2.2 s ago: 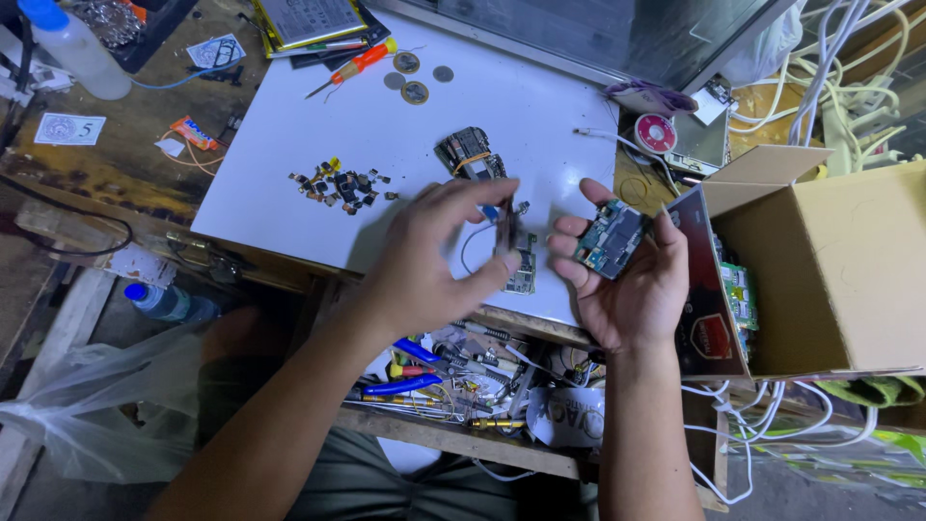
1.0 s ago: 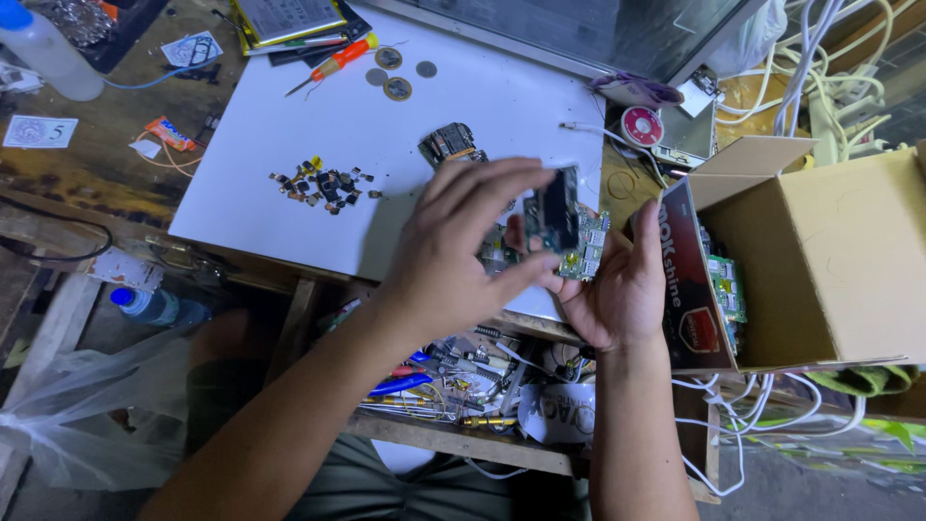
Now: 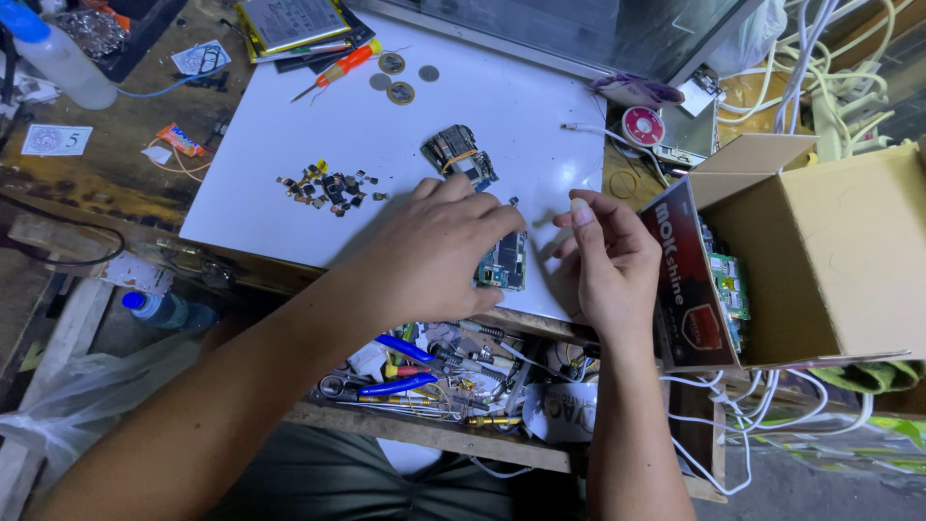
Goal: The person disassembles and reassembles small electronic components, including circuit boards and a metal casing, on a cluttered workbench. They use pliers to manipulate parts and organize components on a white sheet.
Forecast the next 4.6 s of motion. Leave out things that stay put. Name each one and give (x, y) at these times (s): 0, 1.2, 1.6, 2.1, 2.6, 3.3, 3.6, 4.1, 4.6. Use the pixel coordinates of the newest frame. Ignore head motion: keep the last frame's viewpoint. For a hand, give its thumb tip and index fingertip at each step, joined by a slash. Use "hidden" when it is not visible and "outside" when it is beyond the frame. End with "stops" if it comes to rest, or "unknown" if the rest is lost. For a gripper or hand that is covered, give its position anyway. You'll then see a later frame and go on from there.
stack of dark green circuit boards: (503, 260) (566, 264) (539, 286) (578, 419) (520, 428) (463, 459) (536, 438) (565, 460) (433, 519)
blue rubber band: (467, 245) (467, 245) (467, 245) (467, 245) (401, 379) (432, 500) (454, 485) (408, 466) (416, 470)
left hand: (489, 303)/(513, 230) (562, 320)/(544, 260) (544, 323)/(511, 287) (458, 318)/(455, 282) (429, 383)/(432, 363) outside/(438, 400) outside/(428, 496) (322, 418)/(358, 331) (441, 412)/(446, 405)
right hand: (582, 211)/(574, 197) (595, 281)/(557, 246) (535, 333)/(550, 283) (590, 442)/(579, 413) (533, 453)/(531, 418) (478, 484)/(473, 445) (549, 460)/(536, 433) (568, 502)/(550, 454) outside/(452, 503)

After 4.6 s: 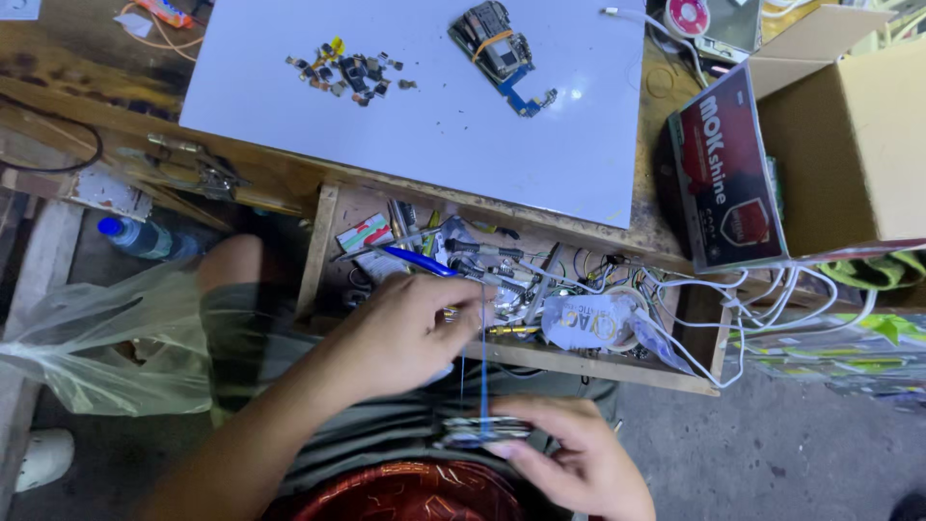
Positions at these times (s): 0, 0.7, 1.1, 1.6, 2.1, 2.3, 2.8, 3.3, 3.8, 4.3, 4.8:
stack of dark green circuit boards: (483, 430) (562, 373) (491, 371) (865, 174) (788, 128) hidden hidden hidden hidden hidden hidden
blue rubber band: (483, 376) (477, 379) (486, 371) (861, 170) hidden hidden hidden hidden hidden hidden hidden
orange rubber band: (492, 41) (492, 41) (492, 41) (492, 41) (492, 41) (492, 41) (487, 51) (535, 277) (536, 327) (514, 362) (492, 359)
blue L-shaped circuit board: (495, 48) (495, 48) (495, 48) (495, 48) (495, 48) (495, 48) (488, 54) (532, 288) (524, 333) (505, 343) (492, 380)
left hand: (492, 325)/(489, 322) (436, 363)/(459, 267) (477, 404)/(486, 339) (431, 331)/(423, 317) (432, 326)/(421, 318) (436, 328)/(425, 320) (439, 328)/(425, 322) (492, 304)/(487, 273) (509, 354)/(520, 314) (488, 387)/(483, 377) (459, 331)/(491, 326)
right hand: (511, 451)/(501, 414) (577, 398)/(552, 365) (512, 395)/(503, 362) (861, 211)/(899, 170) (779, 169)/(833, 129) (800, 117)/(843, 78) (471, 83)/(512, 29) (578, 282)/(526, 269) (548, 332)/(512, 309) (507, 372)/(501, 298) (499, 440)/(473, 358)

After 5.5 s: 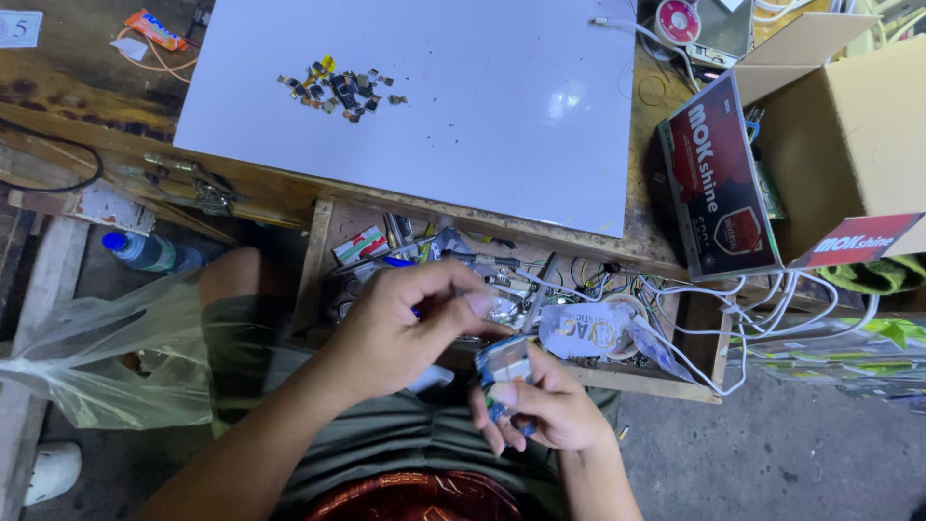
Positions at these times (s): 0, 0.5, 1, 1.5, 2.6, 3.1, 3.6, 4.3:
orange rubber band: (495, 330) (491, 236) (487, 134) stops
blue L-shaped circuit board: (506, 376) (539, 350) (557, 330) (526, 310) (534, 130) (535, 147) stops
green circuit board with silver shields: hidden hidden hidden (578, 324) (560, 329) (545, 331) (489, 319) (516, 364)
left hand: (484, 306)/(486, 307) (528, 188)/(517, 149) (536, 405)/(519, 379) (470, 349)/(468, 344) (515, 143)/(496, 153) (520, 348)/(510, 331) (469, 322)/(471, 326) (482, 362)/(494, 354)
right hand: (507, 390)/(477, 339) (580, 318)/(515, 293) (596, 335)/(567, 287) (559, 341)/(561, 297) (577, 337)/(554, 306) (550, 346)/(540, 326) (580, 340)/(530, 315) (511, 369)/(509, 341)

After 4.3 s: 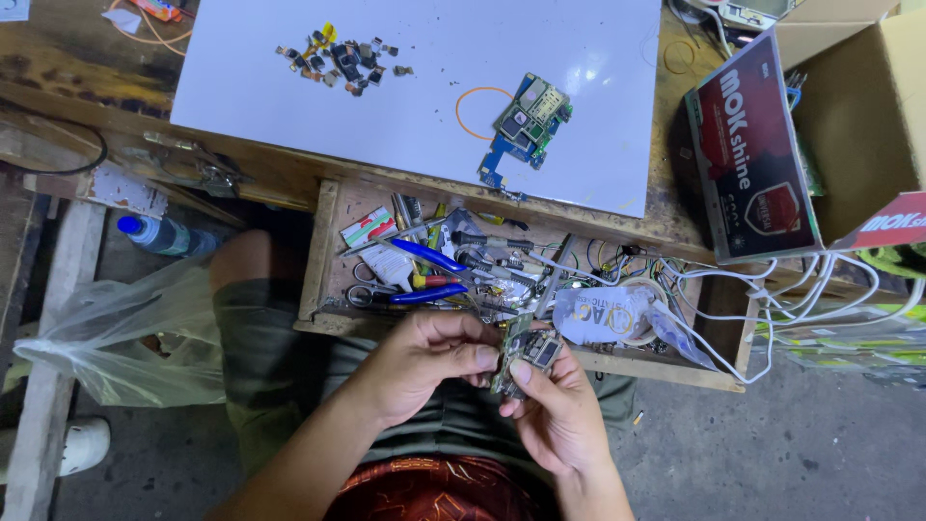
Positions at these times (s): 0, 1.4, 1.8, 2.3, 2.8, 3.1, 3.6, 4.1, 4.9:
green circuit board with silver shields: (524, 359) (535, 312) (552, 127) (539, 126) stops
black circuit board with copper patches: hidden (570, 342) (550, 361) (538, 356) (499, 351) (514, 344) (512, 361) (527, 341) (537, 344)
black circuit board with metal shield: hidden hidden hidden hidden (550, 350) (560, 366) (555, 360) (571, 363) (562, 370)
left hand: (488, 356)/(501, 348) (531, 358)/(557, 286) (536, 167)/(568, 67) (532, 395)/(548, 320) (496, 389)/(502, 313) (496, 370)/(489, 311) (488, 375)/(505, 355) (487, 361)/(494, 327) (498, 369)/(505, 338)
right hand: (519, 363)/(517, 334) (568, 345)/(558, 306) (576, 348)/(542, 314) (583, 339)/(548, 327) (532, 362)/(524, 331) (521, 368)/(527, 345) (539, 365)/(528, 359) (532, 369)/(534, 349) (522, 363)/(517, 349)

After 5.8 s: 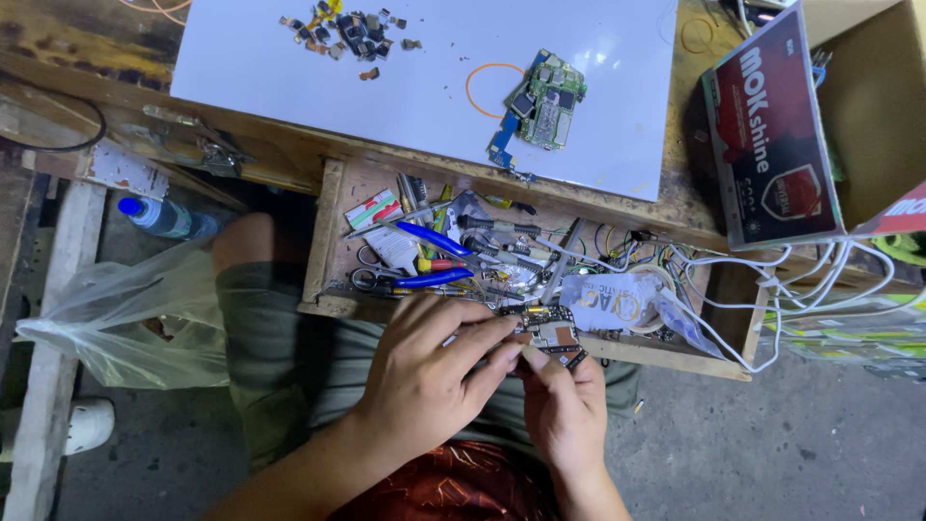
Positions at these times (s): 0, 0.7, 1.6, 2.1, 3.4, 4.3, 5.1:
black circuit board with copper patches: (544, 331) (562, 331) (564, 324) (559, 325) (561, 107) (537, 134) (537, 134)
black circuit board with metal shield: (570, 357) (586, 356) (588, 357) (589, 358) (570, 357) (567, 340) (492, 300)
left hand: (513, 351)/(510, 320) (517, 352)/(510, 338) (528, 342)/(523, 321) (527, 353)/(509, 340) (544, 146)/(570, 77) (551, 387)/(578, 326) (486, 341)/(478, 260)
right hand: (543, 356)/(529, 340) (555, 346)/(541, 341) (560, 345)/(537, 344) (556, 345)/(535, 346) (634, 326)/(538, 315) (613, 305)/(560, 289) (513, 337)/(521, 281)

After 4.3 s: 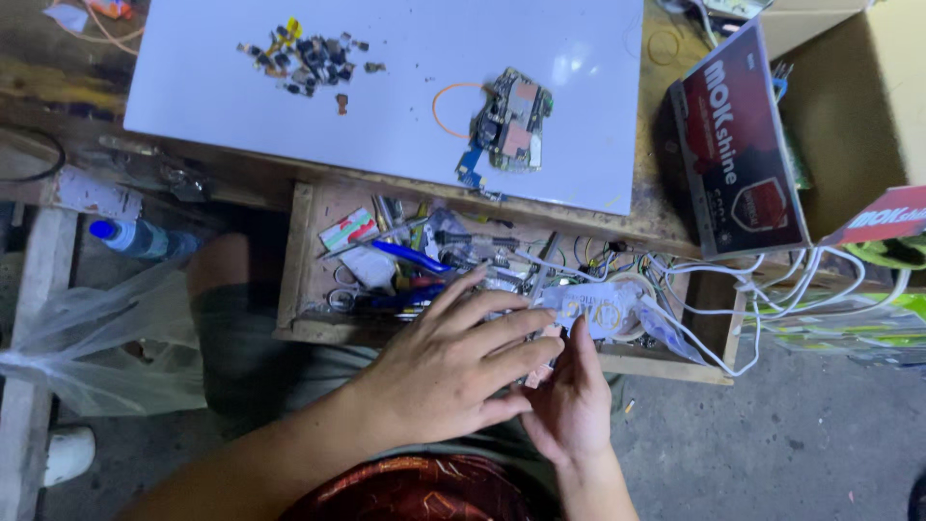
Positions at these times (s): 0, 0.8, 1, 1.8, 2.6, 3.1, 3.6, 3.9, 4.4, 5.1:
black circuit board with metal shield: (544, 357) (470, 319) (474, 316) (474, 313) (476, 314) (476, 314) (476, 314) (475, 315) (474, 313) (578, 191)
left hand: (529, 406)/(552, 345) (464, 361)/(451, 282) (462, 358)/(455, 281) (467, 360)/(452, 274) (465, 363)/(447, 273) (465, 364)/(447, 272) (464, 363)/(449, 275) (464, 364)/(449, 276) (463, 363)/(449, 274) (467, 374)/(444, 279)
right hand: (590, 319)/(537, 305) (493, 354)/(500, 297) (496, 356)/(506, 295) (501, 349)/(511, 285) (506, 345)/(511, 284) (506, 345)/(510, 284) (506, 344)/(510, 285) (506, 345)/(509, 286) (505, 346)/(508, 286) (597, 217)/(621, 180)

